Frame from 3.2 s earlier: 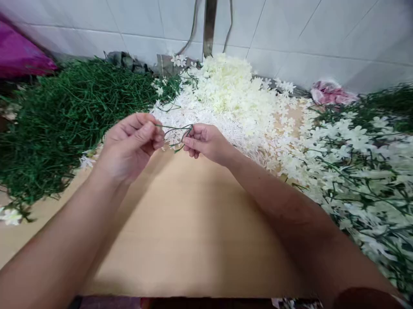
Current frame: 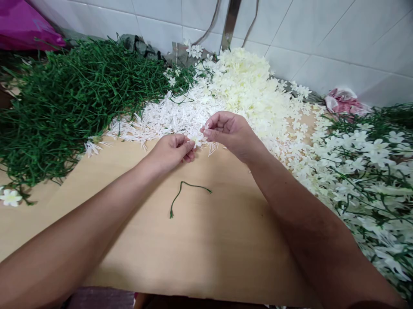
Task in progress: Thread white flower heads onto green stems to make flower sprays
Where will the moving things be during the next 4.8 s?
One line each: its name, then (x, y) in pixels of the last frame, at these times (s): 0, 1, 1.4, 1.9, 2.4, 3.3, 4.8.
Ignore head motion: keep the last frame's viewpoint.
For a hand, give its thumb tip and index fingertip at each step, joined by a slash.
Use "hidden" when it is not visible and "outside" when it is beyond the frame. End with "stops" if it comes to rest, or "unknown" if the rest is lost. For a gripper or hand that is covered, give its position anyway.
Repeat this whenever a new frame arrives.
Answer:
green branched stem: (183, 182) (183, 182) (183, 182) (177, 199) (166, 174) (166, 176) (168, 173)
white flower head: (197, 142) (196, 141) (196, 141) (208, 141) (199, 142) (196, 154) (198, 148)
left hand: (201, 142)/(195, 150) (195, 142)/(194, 150) (198, 144)/(194, 153) (206, 175)/(207, 177) (202, 149)/(196, 146) (196, 153)/(194, 153) (198, 153)/(195, 153)
right hand: (200, 132)/(208, 131) (203, 139)/(201, 142) (202, 142)/(201, 144) (205, 135)/(211, 135) (199, 143)/(206, 142) (196, 155)/(199, 156) (191, 153)/(202, 149)

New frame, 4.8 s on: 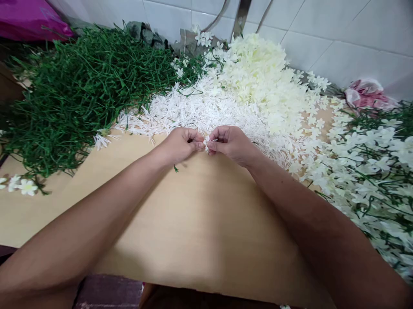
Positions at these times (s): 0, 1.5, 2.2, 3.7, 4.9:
green branched stem: (176, 167) (189, 169) (181, 174) (175, 174) (189, 183)
white flower head: (207, 142) (210, 140) (211, 142) (205, 145) (221, 169)
left hand: (207, 148)/(204, 148) (205, 141)/(204, 148) (207, 145)/(203, 154) (209, 145)/(199, 154) (180, 122)/(185, 121)
right hand: (200, 148)/(211, 144) (208, 141)/(214, 141) (207, 146)/(213, 143) (200, 150)/(211, 145) (239, 120)/(241, 117)

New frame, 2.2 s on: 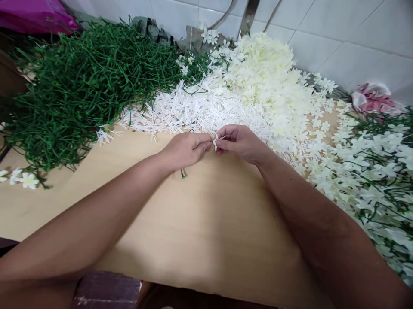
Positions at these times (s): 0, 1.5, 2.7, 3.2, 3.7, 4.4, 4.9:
green branched stem: (183, 173) (177, 172) (191, 182) stops
white flower head: (216, 142) (210, 144) (224, 169) stops
white flower head: hidden hidden hidden (223, 90) (242, 97) (237, 112) (230, 115)
left hand: (210, 145)/(206, 153) (213, 144)/(202, 153) (184, 120)/(189, 119) (223, 93)/(223, 88) (242, 95)/(232, 98) (231, 114)/(231, 118) (229, 117)/(225, 117)
right hand: (211, 145)/(217, 142) (204, 148)/(215, 144) (244, 119)/(247, 117) (272, 102)/(271, 103) (247, 108)/(251, 108) (236, 111)/(236, 116) (234, 114)/(236, 118)

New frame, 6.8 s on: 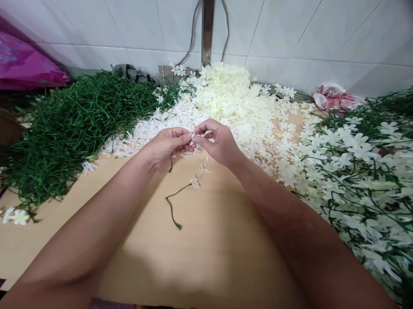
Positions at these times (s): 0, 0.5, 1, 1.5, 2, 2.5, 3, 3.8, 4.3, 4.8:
green branched stem: (167, 198) (179, 208) (196, 199) (197, 193) (174, 166) (162, 186) (165, 186) (161, 193) (170, 181) hidden
green branched stem: (171, 165) (171, 165) (171, 165) (171, 165) hidden hidden hidden hidden hidden (162, 168)
white flower head: (196, 182) (192, 177) (179, 182) (164, 188) (149, 195) (171, 205) (180, 200) (174, 207) (184, 200) hidden
white flower head: (193, 137) (195, 157) (199, 150) (198, 151) (184, 155) (181, 158) (180, 161) (177, 167) (182, 158) hidden
left hand: (200, 134)/(192, 141) (174, 203)/(178, 209) (190, 197)/(187, 203) (197, 196)/(193, 200) (180, 154)/(175, 158) (182, 161)/(178, 163) (180, 158)/(174, 163) (178, 165)/(173, 168) (179, 154)/(177, 162) (179, 154)/(180, 159)
right hand: (194, 138)/(195, 134) (189, 160)/(197, 154) (192, 152)/(201, 147) (191, 152)/(199, 147) (179, 155)/(187, 152) (176, 162)/(188, 158) (173, 166)/(184, 160) (172, 171)/(183, 167) (183, 164)/(195, 155) (235, 61)/(242, 72)

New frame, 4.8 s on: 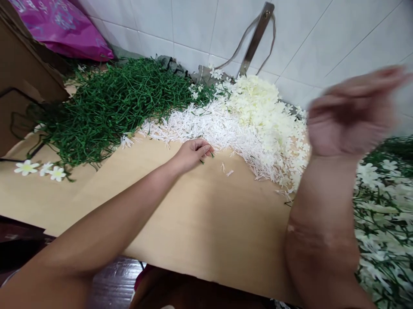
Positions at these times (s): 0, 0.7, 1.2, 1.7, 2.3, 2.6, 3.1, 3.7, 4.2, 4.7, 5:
green branched stem: (206, 155) (203, 148) (210, 151) (215, 155) (222, 159) stops
white flower head: hidden hidden hidden hidden (236, 120) (233, 128) (233, 141) (228, 145) stops
left hand: (212, 147)/(212, 152) (199, 138)/(202, 139) (204, 144)/(208, 145) (247, 118)/(246, 116) (235, 121)/(239, 116) (233, 129)/(232, 130) (234, 143)/(236, 141) (225, 146)/(230, 142) (224, 145)/(228, 142) (225, 144)/(228, 141) (229, 147)/(227, 142)
right hand: (321, 86)/(312, 94) (214, 151)/(208, 154) (234, 171)/(232, 174) (252, 138)/(256, 135) (258, 128)/(260, 128) (249, 131)/(250, 131) (240, 139)/(238, 141) (234, 142)/(232, 146) (233, 143)/(230, 148) (234, 143)/(230, 148) (231, 144)/(230, 149)

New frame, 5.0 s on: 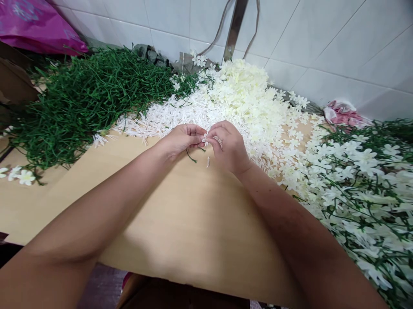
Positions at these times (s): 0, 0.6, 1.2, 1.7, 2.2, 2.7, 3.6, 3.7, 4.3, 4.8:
green branched stem: (190, 154) (190, 154) (188, 153) (184, 142) (185, 155) (183, 160) (182, 160) (182, 158) (180, 156) (178, 155)
white flower head: (206, 139) (211, 138) (217, 135) (204, 156) (203, 146) (200, 154) (200, 155) (201, 154) (205, 151) (201, 154)
left hand: (209, 140)/(207, 135) (206, 142)/(205, 142) (186, 151)/(197, 153) (194, 134)/(194, 133) (199, 149)/(199, 149) (200, 156)/(200, 156) (199, 156)/(200, 157) (199, 155)/(201, 156) (201, 152)/(203, 150) (200, 153)/(202, 153)
right hand: (209, 136)/(209, 141) (208, 136)/(216, 134) (217, 137)/(219, 133) (205, 157)/(206, 154) (201, 148)/(206, 145) (197, 155)/(205, 153) (197, 158)/(206, 154) (197, 157)/(206, 153) (203, 153)/(207, 150) (199, 156)/(206, 152)

